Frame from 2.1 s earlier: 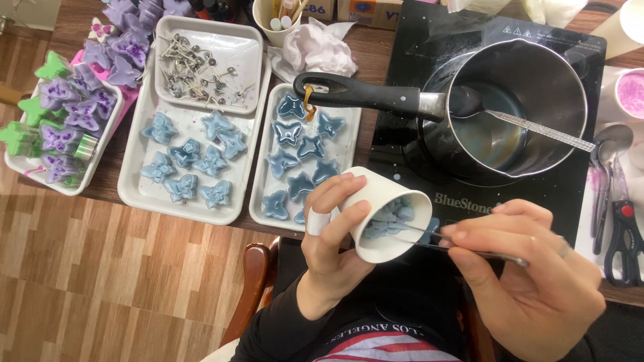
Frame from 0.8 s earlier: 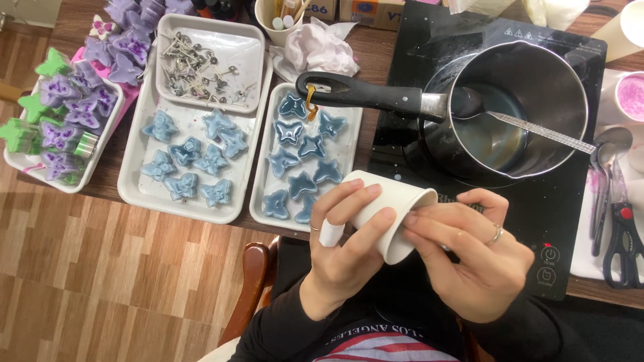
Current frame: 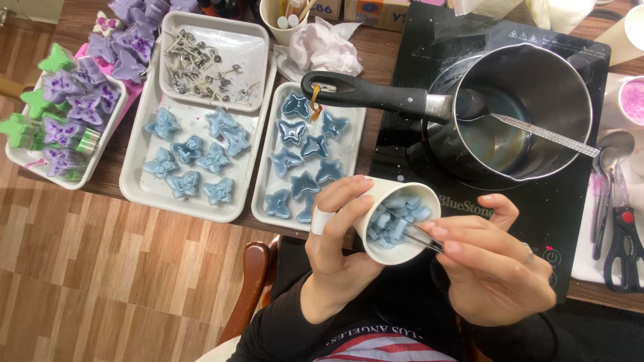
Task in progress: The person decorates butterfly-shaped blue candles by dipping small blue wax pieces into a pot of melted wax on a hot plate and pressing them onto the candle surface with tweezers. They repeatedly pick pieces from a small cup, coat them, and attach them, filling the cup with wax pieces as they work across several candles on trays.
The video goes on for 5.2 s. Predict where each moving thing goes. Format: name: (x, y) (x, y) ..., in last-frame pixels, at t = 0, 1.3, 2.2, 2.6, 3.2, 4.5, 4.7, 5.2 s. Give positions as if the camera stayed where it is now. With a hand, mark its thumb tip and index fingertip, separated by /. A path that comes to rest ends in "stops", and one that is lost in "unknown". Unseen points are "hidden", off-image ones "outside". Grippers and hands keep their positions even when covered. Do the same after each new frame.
white paper cup of blue wax pieces: (395, 219) (393, 231) (399, 215) (398, 218) (394, 198) (392, 177) stops
metal tweezers: (427, 239) (429, 256) (406, 245) (453, 229) (488, 209) (479, 232) (477, 232) (489, 224)
small light blue wax piece: hidden hidden hidden hidden (421, 209) (417, 249) (413, 252) (393, 222)
left hand: (409, 234)/(369, 199) (414, 255)/(367, 201) (399, 229)/(390, 205) (410, 233)/(377, 202) (409, 225)/(371, 169) (426, 261)/(422, 230) (423, 260)/(414, 233) (402, 224)/(395, 202)
right hand: (442, 247)/(454, 241) (437, 302)/(436, 304) (402, 252)/(415, 244) (455, 224)/(467, 213) (516, 199)/(512, 194) (506, 219)/(495, 217) (503, 220)/(494, 219) (520, 216)/(517, 216)

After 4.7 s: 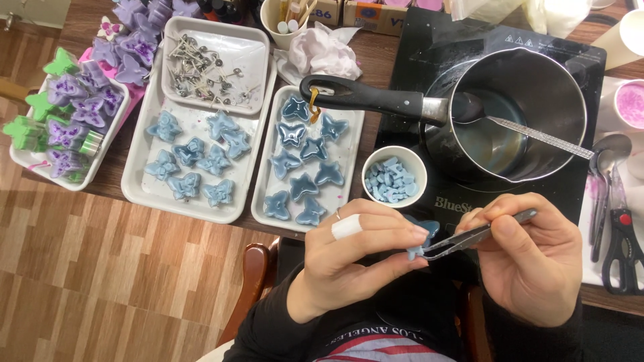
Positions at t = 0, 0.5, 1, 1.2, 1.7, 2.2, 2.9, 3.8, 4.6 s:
white paper cup of blue wax pieces: (393, 178) (393, 178) (393, 178) (393, 178) (393, 178) (395, 191) (396, 217) (411, 221) (411, 224)
metal tweezers: (479, 233) (491, 225) (463, 220) (463, 218) (453, 207) (483, 230) (490, 275) (471, 260) (427, 239)
small light blue wax piece: (415, 252) (395, 222) (397, 204) (402, 200) hidden hidden hidden hidden hidden
left hand: (425, 261)/(416, 234) (403, 225)/(397, 203) (396, 212)/(400, 185) (402, 214)/(402, 183) (391, 237)/(378, 156) (387, 227)/(390, 153) (419, 242)/(386, 194) (424, 246)/(402, 190) (429, 251)/(401, 195)
right hand: (505, 221)/(496, 220) (522, 217)/(519, 217) (478, 217)/(488, 204) (477, 210)/(484, 200) (464, 203)/(476, 196) (503, 230)/(507, 214) (546, 282)/(515, 268) (489, 265)/(495, 243) (437, 268)/(457, 246)

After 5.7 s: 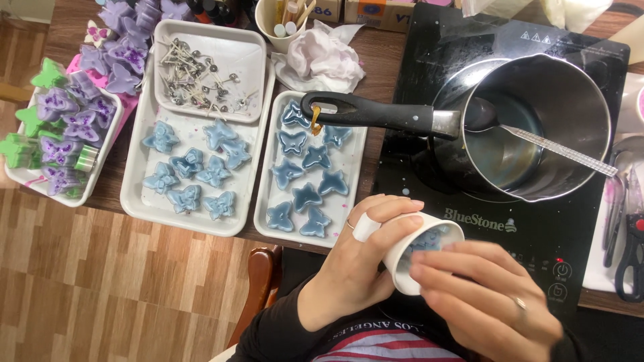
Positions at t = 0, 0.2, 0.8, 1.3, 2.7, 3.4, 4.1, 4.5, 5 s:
white paper cup of blue wax pieces: (417, 249) (415, 250) (415, 247) (412, 252) (414, 254) (398, 192) (412, 179) (437, 177) (437, 177)
metal tweezers: hidden hidden hidden (453, 256) (440, 238) (511, 231) (526, 233) (521, 239) (485, 257)
small light blue wax piece: hidden hidden hidden hidden hidden (442, 248) (452, 244) (451, 255) (432, 294)
left hand: (417, 260)/(417, 218) (416, 263)/(410, 216) (412, 258)/(412, 216) (415, 262)/(407, 219) (404, 255)/(415, 217) (398, 214)/(386, 160) (409, 205)/(389, 147) (416, 253)/(393, 166) (432, 312)/(444, 286)
right hand: (424, 292)/(439, 282) (435, 286)/(449, 280) (422, 286)/(434, 278) (461, 278)/(488, 271) (448, 248)/(470, 244) (527, 224)/(537, 214) (539, 228)/(551, 213) (535, 234)/(546, 216) (493, 255)/(488, 233)

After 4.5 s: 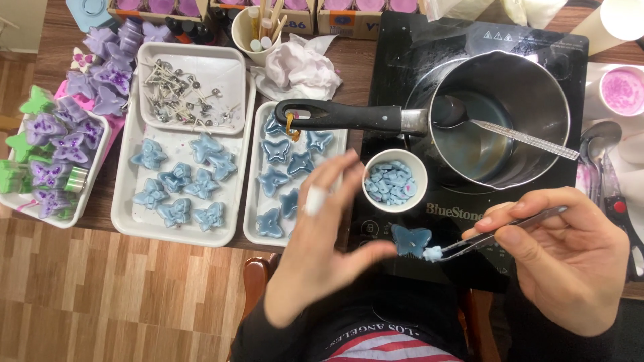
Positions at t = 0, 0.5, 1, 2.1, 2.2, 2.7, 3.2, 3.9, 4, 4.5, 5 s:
metal tweezers: (497, 233) (465, 254) (490, 288) (489, 284) (489, 285) (489, 255) (485, 263) (477, 267) (477, 267) (482, 261) (486, 246)
small light blue wax piece: (433, 253) (414, 292) (414, 285) (421, 282) (422, 282) (419, 275) (407, 256) (412, 258) (414, 259) (413, 255) (415, 252)
left hand: (396, 252)/(365, 169) (413, 307)/(421, 281) (421, 304)/(412, 273) (420, 302)/(422, 265) (420, 301)/(422, 264) (416, 291)/(422, 261) (404, 261)/(414, 239) (407, 264)/(405, 246) stops
right hand: (510, 228)/(517, 210) (473, 251)/(467, 230) (514, 290)/(532, 270) (515, 295)/(537, 279) (513, 292)/(536, 278) (509, 254)/(512, 239) (503, 271)/(523, 253) (488, 274)/(506, 263) (489, 274)/(506, 263) (496, 270)/(513, 254) (498, 240)/(502, 233)

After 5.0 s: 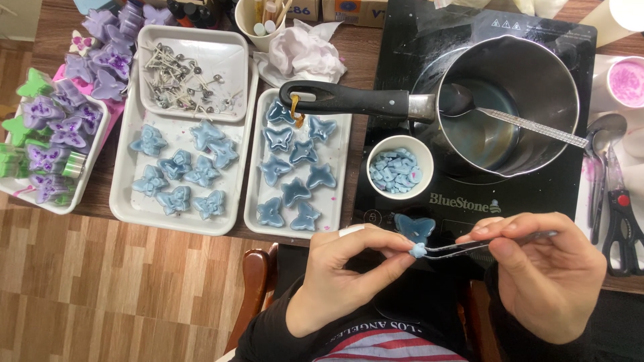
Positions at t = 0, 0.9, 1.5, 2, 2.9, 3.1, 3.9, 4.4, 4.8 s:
metal tweezers: (488, 244) (476, 241) (471, 233) (461, 231) (461, 229) (461, 229) (469, 235) (475, 238) (447, 248)
small light blue wax piece: (418, 250) (418, 258) (420, 245) (413, 237) (418, 238) (417, 237) (413, 232) stops
left hand: (409, 259)/(411, 245) (418, 271)/(418, 245) (413, 259)/(405, 226) (389, 242)/(389, 226) (413, 246)/(410, 232) (414, 243)/(412, 230) (413, 238)/(406, 229) (411, 234)/(407, 224) (393, 223)/(393, 214)
right hand: (500, 239)/(504, 231) (494, 233)/(489, 217) (484, 228)/(483, 213) (466, 229)/(466, 217) (466, 226)/(466, 215) (466, 226)/(466, 215) (481, 233)/(483, 219) (486, 237)/(488, 222) (455, 246)/(465, 242)

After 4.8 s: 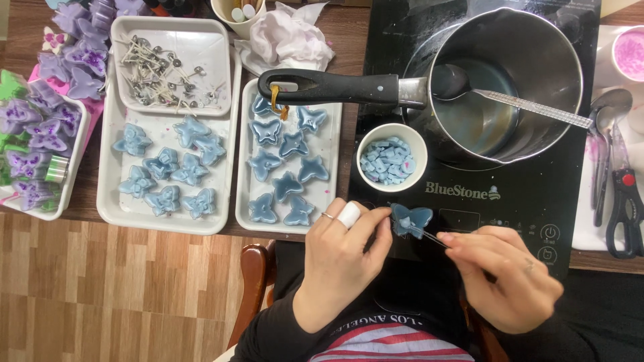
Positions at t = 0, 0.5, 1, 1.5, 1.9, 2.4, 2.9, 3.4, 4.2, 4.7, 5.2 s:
white paper cup of blue wax pieces: (391, 158) (391, 158) (391, 158) (391, 158) (391, 158) (391, 158) (384, 171) (392, 224) (390, 226) (398, 236) (399, 241)
metal tweezers: (443, 243) (431, 234) (433, 233) (432, 234) (433, 235) (483, 237) (529, 224) (494, 250) (463, 252) (445, 253) (472, 243)
left hand: (386, 219)/(386, 211) (389, 222)/(383, 207) (389, 222)/(380, 207) (383, 220)/(375, 206) (379, 216)/(370, 202) (394, 200)/(339, 127) (399, 198)/(369, 137) (413, 246)/(391, 195) (401, 236)/(403, 218) (412, 248)/(387, 208) (419, 254)/(384, 204)
right hand: (451, 240)/(460, 237) (441, 245)/(443, 241) (442, 243)/(445, 240) (441, 244)/(444, 239) (442, 246)/(444, 241) (487, 238)/(503, 235) (550, 225)/(569, 203) (538, 267)/(537, 243) (407, 232)/(418, 225) (421, 252)/(434, 240) (473, 251)/(481, 237)

